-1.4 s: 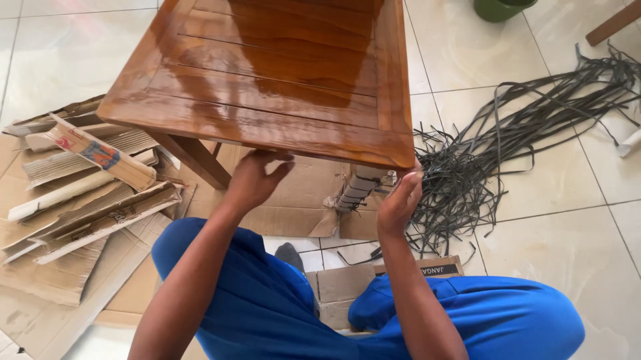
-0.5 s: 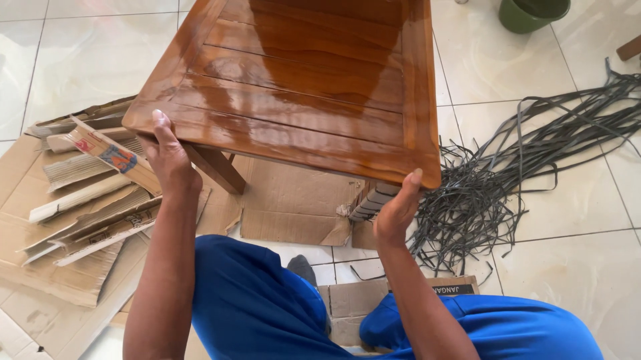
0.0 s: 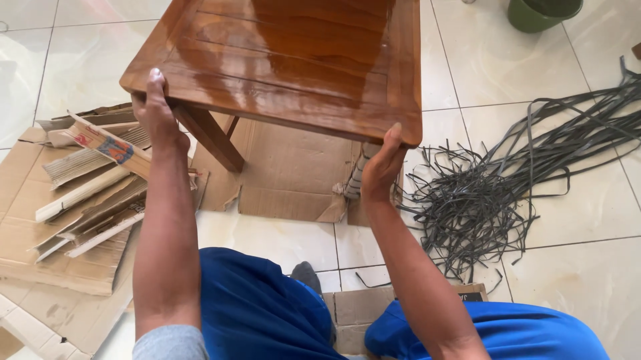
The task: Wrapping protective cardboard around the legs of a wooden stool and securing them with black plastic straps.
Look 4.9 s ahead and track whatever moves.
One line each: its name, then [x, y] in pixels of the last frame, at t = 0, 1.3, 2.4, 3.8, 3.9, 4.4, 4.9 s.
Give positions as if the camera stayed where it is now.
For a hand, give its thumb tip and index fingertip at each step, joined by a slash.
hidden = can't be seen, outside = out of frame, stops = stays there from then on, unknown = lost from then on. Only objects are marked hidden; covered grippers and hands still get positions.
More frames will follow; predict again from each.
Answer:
glossy wooden stool: [285, 58] [359, 61] [362, 66] [349, 75] stops
flat cardboard mat with torn edge: [290, 172] [326, 159] [294, 170] [310, 150] stops
left hand: [158, 67]/[147, 70] [290, 138]/[272, 126] [338, 172]/[302, 145] [355, 241]/[351, 232] [343, 243]/[339, 236] [303, 255]/[298, 249] [249, 245]/[245, 240]
right hand: [393, 130]/[403, 123] [513, 57]/[479, 57] [469, 55]/[495, 51] [383, 234]/[383, 230] [371, 238]/[371, 232] [317, 246]/[316, 240] [290, 264]/[288, 244]

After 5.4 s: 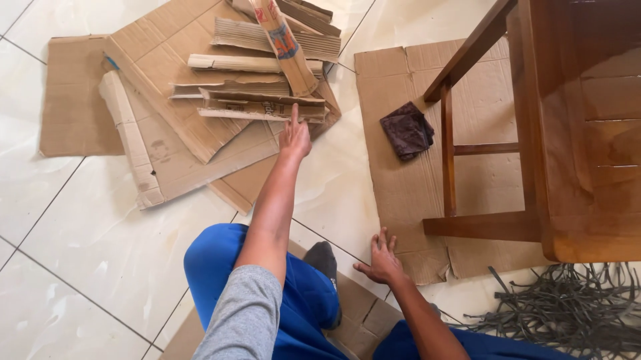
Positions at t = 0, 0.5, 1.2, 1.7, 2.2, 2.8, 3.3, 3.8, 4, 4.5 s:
folded brown cardboard sleeve: [262, 106] [294, 138] [346, 208] [398, 222] [469, 235] [484, 228] [482, 226] [476, 220] [474, 219] [480, 221]
narrow cardboard scrap: hidden hidden hidden [297, 220] [326, 205] stops
left hand: [306, 140]/[304, 126] [334, 166]/[328, 154] [381, 243]/[374, 228] [350, 200]/[345, 183] [485, 261]/[486, 231] [487, 247]/[478, 213] [483, 232]/[485, 199] [488, 241]/[487, 195] [488, 241]/[491, 200] [497, 238]/[494, 192]
right hand: [355, 265]/[376, 238] [357, 256]/[373, 234] [403, 221]/[402, 218] [478, 248]/[472, 237] [570, 254]/[549, 255] [512, 248]/[538, 227] [512, 236]/[538, 225] [505, 233]/[539, 221] [506, 233]/[538, 222] [505, 232]/[536, 229]

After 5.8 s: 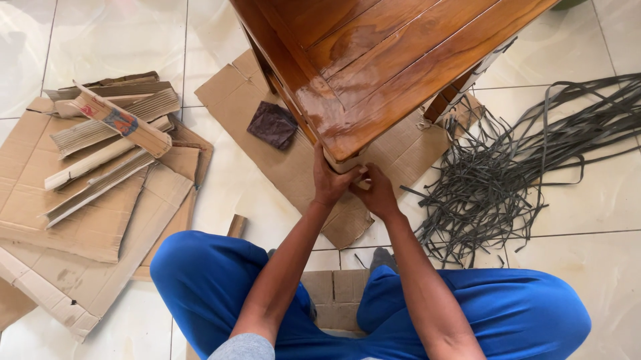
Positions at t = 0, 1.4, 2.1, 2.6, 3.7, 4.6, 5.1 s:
left hand: [370, 169]/[334, 134] [315, 151]/[324, 142] [330, 176]/[326, 160] [342, 167]/[328, 144] [322, 177]/[319, 163] [381, 246]/[379, 228] [388, 255]/[387, 232]
right hand: [348, 185]/[360, 171] [336, 179]/[359, 167] [331, 175]/[350, 151] [334, 177]/[349, 158] [326, 177]/[350, 162] [367, 225]/[372, 227] [387, 227]/[391, 231]

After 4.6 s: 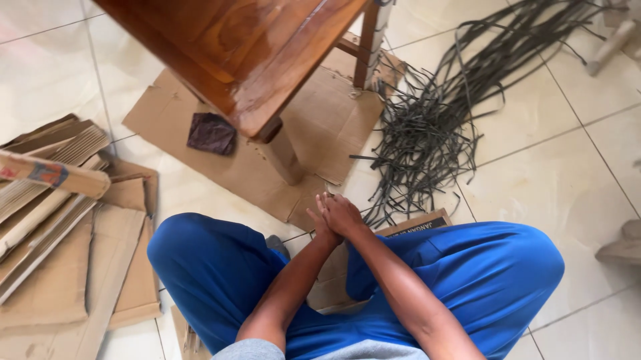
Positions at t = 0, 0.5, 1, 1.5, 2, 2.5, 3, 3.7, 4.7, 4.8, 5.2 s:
folded brown cardboard sleeve: [281, 157] [281, 157] [281, 157] [281, 157] [281, 157] [277, 160] [280, 165] [280, 169] [273, 168] stops
short black plastic strap: hidden hidden [383, 192] [344, 192] [350, 171] [294, 139] [271, 159] [263, 153] [254, 158] stops
left hand: [345, 223]/[339, 207] [356, 230]/[349, 209] [345, 218]/[344, 209] [338, 176]/[341, 176] [309, 180]/[301, 179] [286, 157]/[247, 141] [286, 166]/[253, 132] [255, 150]/[259, 129] [249, 161]/[254, 157] [248, 162]/[254, 159] [242, 161]/[251, 160]
right hand: [324, 209]/[330, 208] [345, 205]/[350, 207] [381, 195]/[385, 189] [342, 196]/[343, 196] [348, 178]/[351, 183] [293, 139]/[290, 139] [259, 169]/[270, 126] [264, 162]/[278, 133] [252, 162]/[276, 132] [248, 161]/[274, 131] [250, 160]/[278, 138]

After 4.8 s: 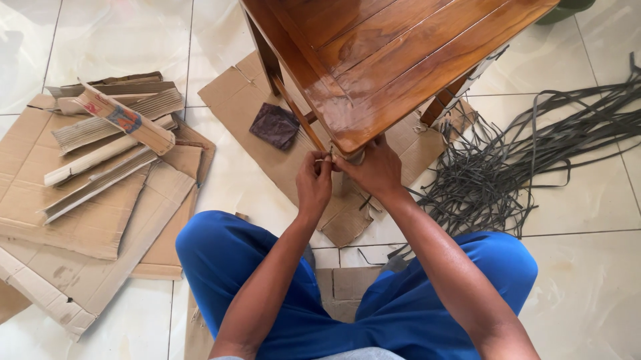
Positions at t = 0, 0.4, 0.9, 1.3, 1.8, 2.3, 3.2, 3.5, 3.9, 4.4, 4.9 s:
short black plastic strap: [330, 157] [330, 159] [342, 178] [348, 178] [349, 174] [346, 176] [343, 174] [342, 171] stops
left hand: [326, 158]/[331, 157] [321, 155]/[327, 157] [338, 162]/[342, 166] [342, 163]/[344, 167] [344, 165]/[343, 172] [348, 171]/[345, 174] [341, 184]/[344, 175] [340, 176]/[342, 171] [341, 173]/[341, 171] stops
right hand: [329, 158]/[357, 137] [330, 158]/[358, 145] [330, 161]/[357, 154] [358, 167]/[363, 161] [350, 183]/[352, 188] [361, 181]/[360, 181] [343, 170]/[346, 173] [346, 170]/[344, 170] [346, 173]/[343, 172] [353, 181]/[343, 168] [350, 172]/[347, 170]

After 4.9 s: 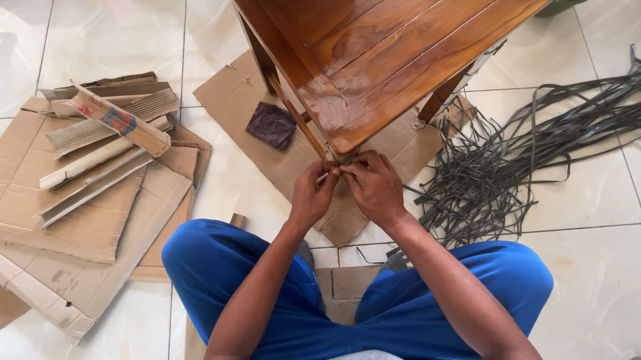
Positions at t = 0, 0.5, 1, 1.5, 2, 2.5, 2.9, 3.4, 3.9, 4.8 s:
left hand: [338, 171]/[339, 175] [340, 165]/[338, 168] [339, 168]/[336, 169] [335, 179]/[333, 175] [332, 181]/[332, 179] [325, 165]/[329, 160] [326, 160]/[329, 155] [328, 177]/[337, 165] [332, 180]/[338, 176] [339, 166]/[340, 169]

